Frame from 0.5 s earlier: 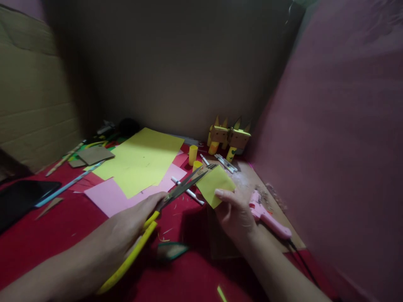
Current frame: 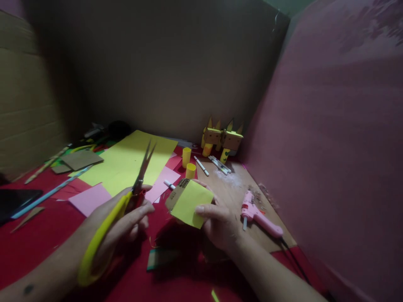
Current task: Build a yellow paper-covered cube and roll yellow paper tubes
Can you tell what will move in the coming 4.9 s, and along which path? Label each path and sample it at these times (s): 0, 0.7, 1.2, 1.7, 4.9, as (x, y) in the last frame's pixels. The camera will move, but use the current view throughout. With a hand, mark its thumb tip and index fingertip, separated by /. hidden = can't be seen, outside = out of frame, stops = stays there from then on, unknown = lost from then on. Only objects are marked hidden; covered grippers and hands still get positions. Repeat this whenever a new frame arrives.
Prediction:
scissors with yellow and red handles: hidden (142, 181) (136, 182) (135, 181) (132, 178)
cardboard cube with yellow paper face: (190, 204) (185, 206) (226, 178) (174, 216) (176, 214)
yellow paper tube: (190, 171) (190, 171) (190, 171) (190, 171) (218, 173)
right hand: (195, 211)/(197, 184) (193, 212)/(187, 190) (236, 174)/(220, 173) (180, 204)/(177, 198) (211, 182)/(215, 168)

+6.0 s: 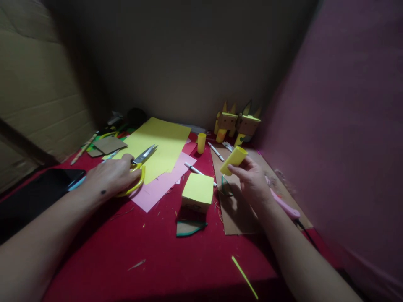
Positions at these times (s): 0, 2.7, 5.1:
yellow paper tube: (234, 161) (207, 152) (207, 152)
left hand: (138, 166)/(131, 166) (138, 167)/(131, 168) (143, 165)/(136, 159)
right hand: (227, 166)/(230, 157) (223, 162)/(227, 168) (200, 208)/(198, 159)

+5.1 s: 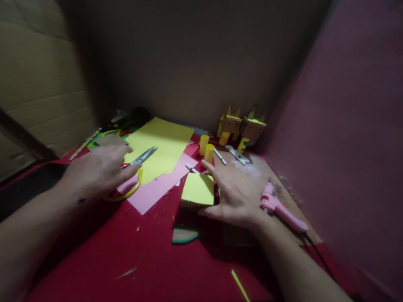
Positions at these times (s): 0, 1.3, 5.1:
scissors with yellow and red handles: (133, 164) (139, 166) (170, 182)
cardboard cube with yellow paper face: (198, 194) (190, 184) (216, 171)
left hand: (142, 165)/(136, 158) (193, 202)/(193, 173) (163, 191)/(178, 177)
right hand: (199, 213)/(200, 161) (196, 211)/(196, 172) (216, 186)/(220, 155)

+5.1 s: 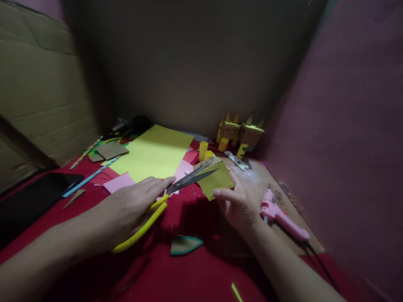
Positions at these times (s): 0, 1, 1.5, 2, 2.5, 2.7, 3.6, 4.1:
scissors with yellow and red handles: (169, 191) (168, 191) (126, 170) (126, 177) stops
cardboard cube with yellow paper face: (215, 179) (214, 179) (206, 181) (203, 187) (196, 191) (196, 190) (189, 204) (191, 206)
left hand: (162, 200)/(177, 185) (160, 202)/(176, 191) (128, 176)/(121, 180) (141, 173)/(141, 168) (195, 211)/(190, 178) (197, 210)/(190, 178) unknown
right hand: (215, 195)/(219, 163) (214, 191)/(218, 163) (219, 182)/(211, 165) (215, 183)/(207, 180) (208, 189)/(199, 176) (209, 190)/(201, 173) (202, 197)/(198, 179) (202, 192)/(199, 184)

